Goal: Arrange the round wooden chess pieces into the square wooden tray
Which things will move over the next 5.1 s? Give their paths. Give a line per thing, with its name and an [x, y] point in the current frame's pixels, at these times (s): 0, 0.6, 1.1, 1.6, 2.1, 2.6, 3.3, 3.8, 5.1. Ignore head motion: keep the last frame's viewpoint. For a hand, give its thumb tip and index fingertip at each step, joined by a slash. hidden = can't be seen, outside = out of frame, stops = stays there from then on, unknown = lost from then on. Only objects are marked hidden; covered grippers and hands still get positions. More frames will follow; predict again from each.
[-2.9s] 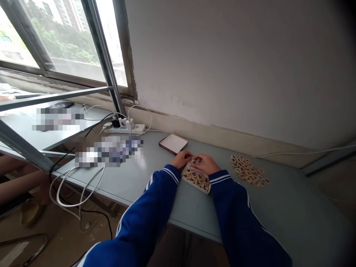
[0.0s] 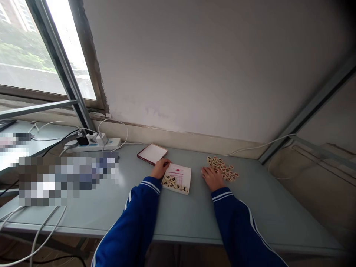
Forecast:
round wooden chess piece: hidden [172, 178] [197, 168] hidden hidden hidden hidden hidden hidden
round wooden chess piece: hidden hidden [167, 178] [167, 178] [171, 175] [209, 168] hidden hidden hidden
round wooden chess piece: [185, 189] [185, 189] [185, 189] [185, 189] [185, 189] [185, 189] [183, 189] [199, 171] hidden
right hand: [204, 173]/[200, 170] [176, 182]/[171, 177] [196, 167]/[194, 166] [185, 169]/[183, 167] [173, 176]/[170, 171] [210, 168]/[207, 167] [182, 191]/[183, 188] [199, 171]/[198, 170] [180, 184]/[179, 180]

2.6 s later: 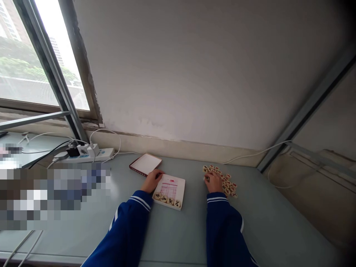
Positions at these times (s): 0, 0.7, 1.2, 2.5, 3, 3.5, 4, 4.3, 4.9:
round wooden chess piece: [177, 203] [175, 204] [193, 183] hidden hidden hidden hidden hidden hidden
round wooden chess piece: hidden hidden hidden [170, 198] [194, 181] hidden hidden hidden hidden
round wooden chess piece: hidden hidden hidden hidden [162, 197] [162, 197] [165, 194] [200, 183] hidden
right hand: [206, 178]/[203, 177] [175, 205]/[176, 201] [193, 182]/[193, 181] [173, 197]/[173, 192] [196, 180]/[194, 178] [172, 197]/[167, 192] [166, 200]/[167, 196] [201, 184]/[200, 181] [162, 192]/[160, 188]

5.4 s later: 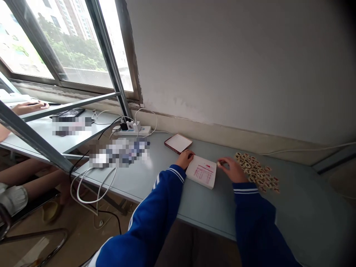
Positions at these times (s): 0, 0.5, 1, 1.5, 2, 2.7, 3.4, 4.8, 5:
folded paper chessboard with red print: [202, 173] [201, 173] [211, 171] [217, 181] [223, 194] [200, 170] [202, 170] [202, 175] [202, 175]
round wooden chess piece: hidden hidden hidden hidden hidden hidden hidden [231, 170] [219, 161]
left hand: [193, 155]/[195, 156] [190, 153]/[189, 151] [189, 161]/[189, 156] [182, 154]/[183, 150] [188, 156]/[190, 154] [194, 160]/[193, 157] [193, 171]/[197, 156] [198, 158]/[199, 157] [199, 157]/[200, 157]
right hand: [219, 166]/[216, 163] [209, 169]/[205, 163] [214, 168]/[214, 166] unknown

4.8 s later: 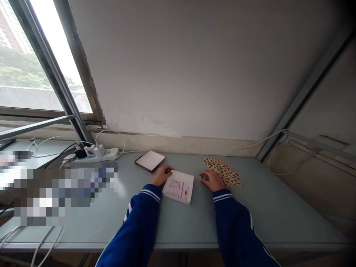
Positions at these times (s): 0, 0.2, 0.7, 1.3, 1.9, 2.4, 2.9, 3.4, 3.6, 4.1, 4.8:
round wooden chess piece: [202, 177] [190, 172] [174, 176] stops
round wooden chess piece: hidden hidden hidden [205, 174] [178, 175] stops
round wooden chess piece: hidden hidden hidden hidden hidden hidden [202, 170] [184, 176] stops
left hand: [172, 172]/[174, 171] [173, 171]/[174, 171] [177, 176]/[177, 171] [177, 174]/[176, 172] [179, 175]/[177, 173] [179, 177]/[176, 173] [179, 179]/[176, 172] [178, 179]/[180, 172] [178, 178]/[180, 172] [176, 172]/[177, 172] [174, 174]/[175, 172]
right hand: [202, 178]/[200, 175] [190, 175]/[189, 171] [203, 169]/[201, 166] [205, 174]/[206, 171] [181, 178]/[180, 179] [191, 170]/[190, 169] [203, 172]/[204, 170] [185, 178]/[186, 173] [185, 178]/[186, 178] [213, 170]/[212, 167] [190, 180]/[190, 178]

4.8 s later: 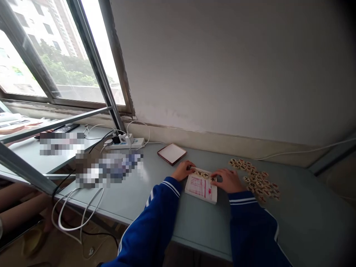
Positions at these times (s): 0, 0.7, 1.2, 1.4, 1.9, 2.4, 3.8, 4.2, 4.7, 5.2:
round wooden chess piece: hidden [245, 179] [197, 173] [194, 174] [192, 175] hidden hidden hidden hidden hidden
round wooden chess piece: hidden hidden [249, 192] [249, 192] [247, 194] [200, 176] hidden hidden hidden hidden
round wooden chess piece: hidden hidden hidden hidden hidden hidden hidden [255, 192] [243, 190] [221, 182]
left hand: [195, 170]/[196, 168] [194, 168]/[193, 169] [195, 167]/[194, 169] [195, 169]/[195, 168] [197, 179]/[196, 169] [198, 173]/[196, 169] [198, 175]/[196, 169] [195, 169]/[195, 169] stops
right hand: [213, 180]/[212, 178] [246, 178]/[246, 174] [202, 178]/[201, 174] [197, 179]/[195, 179] [247, 197]/[244, 193] [200, 180]/[198, 180] [211, 180]/[211, 182] [254, 195]/[253, 192] [244, 192]/[243, 187] [222, 184]/[222, 179]

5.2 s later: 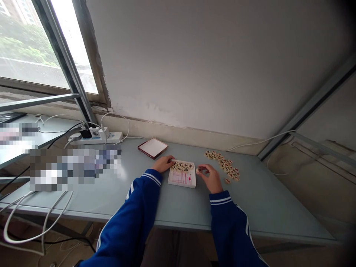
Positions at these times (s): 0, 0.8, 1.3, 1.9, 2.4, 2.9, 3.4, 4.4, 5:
round wooden chess piece: [198, 171] [190, 171] [191, 171] hidden hidden hidden hidden hidden hidden
round wooden chess piece: hidden hidden [210, 160] [190, 162] [172, 169] [172, 168] hidden hidden hidden
round wooden chess piece: hidden hidden hidden hidden hidden [200, 159] [176, 169] [177, 169] hidden
round wooden chess piece: hidden hidden hidden hidden hidden hidden hidden [214, 167] [182, 171]
left hand: [175, 162]/[175, 161] [175, 163]/[175, 161] [174, 160]/[174, 161] [172, 158]/[172, 158] [173, 159]/[173, 159] [175, 160]/[174, 157] [177, 167]/[175, 156] stops
right hand: [199, 171]/[198, 168] [190, 171]/[190, 173] [210, 161]/[210, 158] [188, 164]/[188, 162] [185, 161]/[183, 159] [200, 160]/[198, 158] [178, 173]/[178, 173] [214, 167]/[214, 166] [183, 175]/[182, 172]

